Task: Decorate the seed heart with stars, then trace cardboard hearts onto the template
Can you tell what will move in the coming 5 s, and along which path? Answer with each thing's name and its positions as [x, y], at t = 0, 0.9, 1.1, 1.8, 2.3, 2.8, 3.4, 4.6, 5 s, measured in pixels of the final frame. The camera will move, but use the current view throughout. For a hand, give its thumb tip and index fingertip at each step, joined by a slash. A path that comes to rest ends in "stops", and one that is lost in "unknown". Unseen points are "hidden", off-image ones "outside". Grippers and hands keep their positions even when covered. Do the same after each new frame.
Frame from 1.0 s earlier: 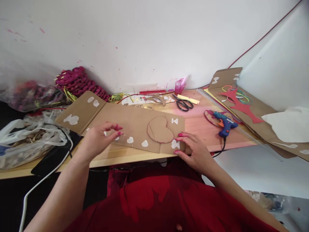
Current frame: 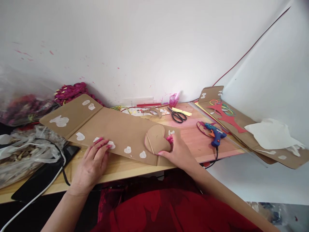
long cardboard strip with white patches: [112, 131] [134, 109] [136, 110] [121, 122] [114, 140] [111, 150] [118, 138] [121, 141] [120, 135]
cardboard heart: [157, 140] [217, 115] [216, 114] [210, 120] [190, 135] [191, 138] [190, 138] [187, 141] [185, 141]
left hand: [106, 152]/[113, 144] [124, 99]/[123, 103] [123, 102]/[126, 106] [107, 133]/[116, 127] [104, 163]/[117, 153] [97, 178]/[115, 168] [111, 161]/[121, 150] [117, 163]/[116, 165] [120, 163]/[119, 165]
right hand: [160, 152]/[167, 141] [220, 125]/[223, 127] [219, 125]/[222, 127] [217, 126]/[219, 130] [201, 134]/[202, 131] [202, 136]/[202, 135] [202, 138]/[202, 136] [197, 137]/[199, 136] [195, 136]/[195, 136]

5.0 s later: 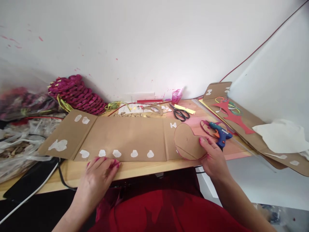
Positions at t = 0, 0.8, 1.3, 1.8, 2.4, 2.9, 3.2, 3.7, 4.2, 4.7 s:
cardboard heart: [189, 142] [185, 141] [184, 142] [193, 140] [176, 139] [172, 130] [175, 133] [173, 133] [170, 131] [169, 131]
left hand: [117, 163]/[116, 165] [162, 101]/[159, 107] [157, 122]/[158, 116] [159, 124]/[159, 123] [170, 134]/[167, 125] [167, 133]/[163, 129] [168, 143]/[166, 134] [172, 146]/[170, 121] [168, 139]/[167, 120] [168, 139]/[168, 124]
right hand: [199, 137]/[200, 137] [198, 136]/[197, 136] [197, 135]/[196, 136] [204, 132]/[205, 133] [190, 141]/[192, 135] [191, 144]/[190, 142] [190, 144]/[189, 142] [183, 150]/[184, 147] [183, 151]/[183, 148] [182, 149]/[181, 144]

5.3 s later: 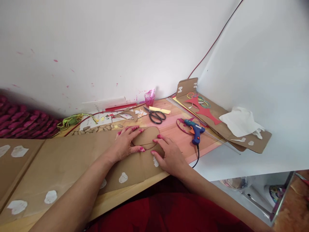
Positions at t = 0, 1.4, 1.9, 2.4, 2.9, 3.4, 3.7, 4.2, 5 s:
right hand: [154, 152]/[153, 141] [156, 143]/[158, 139] [157, 141]/[157, 137] [157, 142]/[157, 138] [157, 142]/[157, 139] [157, 142]/[156, 137] [157, 142]/[156, 137] [157, 142]/[159, 141] [165, 131]/[161, 132]

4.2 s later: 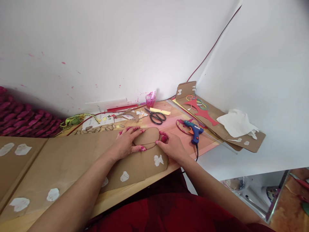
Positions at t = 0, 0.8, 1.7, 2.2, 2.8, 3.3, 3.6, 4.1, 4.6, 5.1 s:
left hand: [145, 147]/[144, 130] [145, 147]/[143, 131] [145, 147]/[144, 131] [144, 146]/[139, 121] [142, 143]/[140, 129] stops
right hand: [158, 141]/[160, 140] [166, 131]/[162, 132] [158, 136]/[158, 129] [153, 141]/[152, 135] stops

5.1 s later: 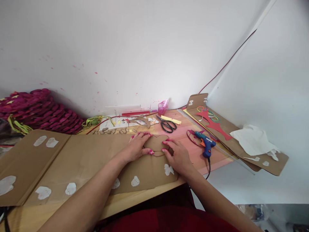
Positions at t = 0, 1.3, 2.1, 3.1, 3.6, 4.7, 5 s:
left hand: [152, 149]/[152, 136] [153, 149]/[153, 136] [153, 149]/[153, 136] [153, 150]/[150, 129] [153, 150]/[151, 136] [158, 155]/[161, 143] [159, 155]/[161, 143]
right hand: [164, 148]/[163, 142] [164, 148]/[163, 142] [175, 142]/[172, 140] [166, 155]/[165, 149] [166, 154]/[165, 150] [175, 137]/[175, 136] [175, 137]/[175, 135]

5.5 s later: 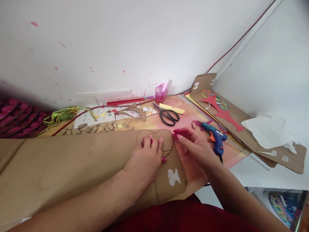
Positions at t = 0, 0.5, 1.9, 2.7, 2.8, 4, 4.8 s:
cardboard heart: [155, 143] [147, 140] [158, 143] stops
left hand: [161, 157]/[161, 139] [161, 156]/[160, 141] [146, 149]/[156, 145] [145, 146]/[156, 145] [145, 146]/[156, 145] [155, 150]/[153, 151] [147, 152]/[156, 144]
right hand: [176, 135]/[174, 132] [151, 130]/[144, 130] [178, 127]/[173, 124] [175, 136]/[172, 132] [175, 135]/[173, 132] [176, 137]/[172, 134] [174, 136]/[172, 134]

